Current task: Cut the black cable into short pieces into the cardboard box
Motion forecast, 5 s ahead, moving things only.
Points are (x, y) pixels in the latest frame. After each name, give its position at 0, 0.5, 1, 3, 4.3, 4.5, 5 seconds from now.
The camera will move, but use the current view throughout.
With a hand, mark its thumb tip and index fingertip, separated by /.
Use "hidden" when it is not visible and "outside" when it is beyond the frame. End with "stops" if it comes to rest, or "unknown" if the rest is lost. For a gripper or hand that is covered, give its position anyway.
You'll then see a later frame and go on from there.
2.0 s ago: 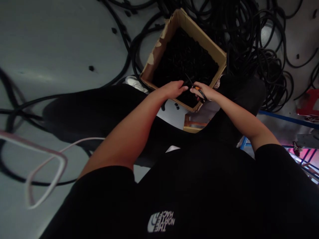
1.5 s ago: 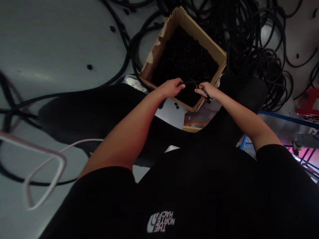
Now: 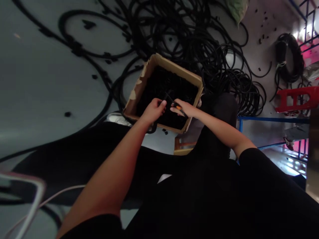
scissors with black and orange handles: (176, 106) (162, 107) (172, 101) hidden (187, 115) (185, 116) (183, 112)
long black cable: (162, 102) (149, 88) (149, 87) (167, 109) (165, 108) (171, 110) (169, 107)
left hand: (169, 101)/(164, 104) (157, 87)/(158, 94) (155, 88)/(152, 86) (169, 113)/(167, 108) (165, 111)/(165, 110) (170, 113)/(171, 113) (170, 112)/(169, 108)
right hand: (168, 113)/(173, 108) (158, 110)/(157, 96) (168, 110)/(174, 101) unknown

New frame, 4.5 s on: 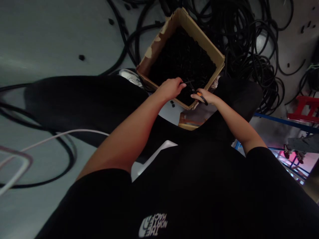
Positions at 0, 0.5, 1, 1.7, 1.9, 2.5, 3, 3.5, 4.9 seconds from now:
left hand: (183, 86)/(183, 86) (183, 84)/(183, 80) (183, 88)/(181, 87) (183, 85)/(184, 82) (183, 86)/(182, 83) (181, 87)/(183, 89) (178, 82)/(178, 83) (182, 83)/(183, 85) (179, 86)/(177, 82)
right hand: (190, 98)/(197, 98) (192, 91)/(198, 94) (192, 100)/(195, 98) (192, 95)/(197, 97) (193, 96)/(198, 97) (193, 95)/(198, 95) (195, 98)/(198, 98) unknown

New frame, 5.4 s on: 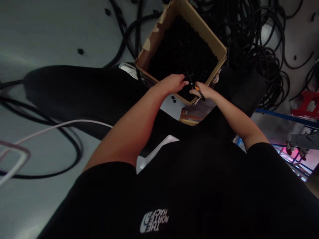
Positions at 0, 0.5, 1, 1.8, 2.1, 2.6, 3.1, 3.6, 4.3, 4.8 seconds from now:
scissors with black and orange handles: (196, 88) (202, 81) (200, 83) (198, 86) (199, 86) (199, 83) (198, 87) (196, 81) (195, 86) (200, 83)
long black cable: (185, 80) (181, 72) (183, 75) (182, 76) (185, 79) (180, 72) (180, 72) (182, 71) stops
left hand: (185, 83)/(183, 83) (180, 76)/(180, 72) (181, 77)/(181, 76) (181, 78)/(180, 80) (183, 79)/(184, 83) (178, 71)/(179, 80) (181, 77)/(182, 78) (183, 74)/(184, 74) (184, 77)/(183, 77) (183, 77)/(185, 74)
right hand: (191, 92)/(194, 90) (195, 84)/(202, 85) unknown

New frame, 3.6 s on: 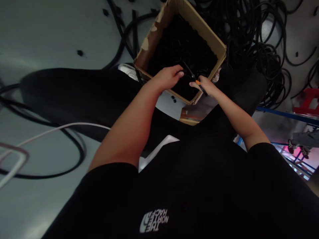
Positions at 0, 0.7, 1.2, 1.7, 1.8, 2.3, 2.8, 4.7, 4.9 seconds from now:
left hand: (182, 74)/(184, 73) (183, 77)/(183, 76) (182, 77)/(184, 74) (183, 69)/(178, 71) (184, 67)/(177, 70) (184, 78)/(187, 77) (184, 74)/(185, 74) (192, 77)/(185, 76) (190, 74)/(184, 74)
right hand: (189, 85)/(197, 84) (189, 90)/(194, 88) (188, 85)/(195, 84) (193, 84)/(200, 85) (194, 87)/(199, 87) (182, 83)/(193, 85) (186, 83)/(197, 84) unknown

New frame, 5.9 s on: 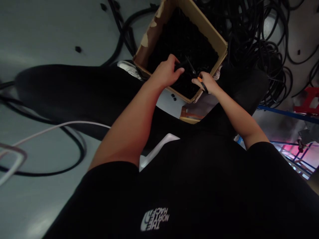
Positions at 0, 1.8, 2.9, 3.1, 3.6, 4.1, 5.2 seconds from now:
long black cable: (179, 66) (184, 70) (183, 72) (180, 67) (182, 68) (184, 68) (185, 71)
left hand: (189, 68)/(181, 69) (186, 73)/(187, 74) (187, 76)/(184, 75) (186, 71)/(182, 65) (188, 69)/(185, 69) (187, 71)/(186, 69) (187, 75)/(189, 74)
right hand: (189, 80)/(198, 80) (187, 84)/(194, 82) (188, 86)/(195, 83) (190, 80)/(197, 82) (183, 77)/(195, 81) (186, 80)/(196, 82) (188, 85)/(194, 83)

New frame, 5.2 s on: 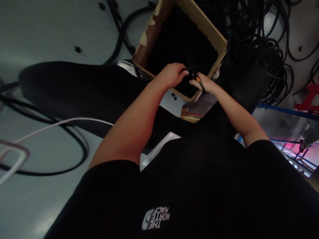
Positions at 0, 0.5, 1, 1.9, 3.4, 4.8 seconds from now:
long black cable: (185, 69) (181, 68) (180, 64) (180, 65) (182, 65) (184, 68)
left hand: (187, 73)/(189, 72) (192, 69)/(182, 71) (188, 66)/(180, 70) (185, 66)/(179, 65) (189, 65)/(181, 70) (193, 68)/(186, 69)
right hand: (188, 83)/(194, 81) (192, 81)/(198, 81) (190, 83)/(195, 80) (194, 82)/(200, 81) (192, 81)/(200, 79) (183, 77)/(196, 80)

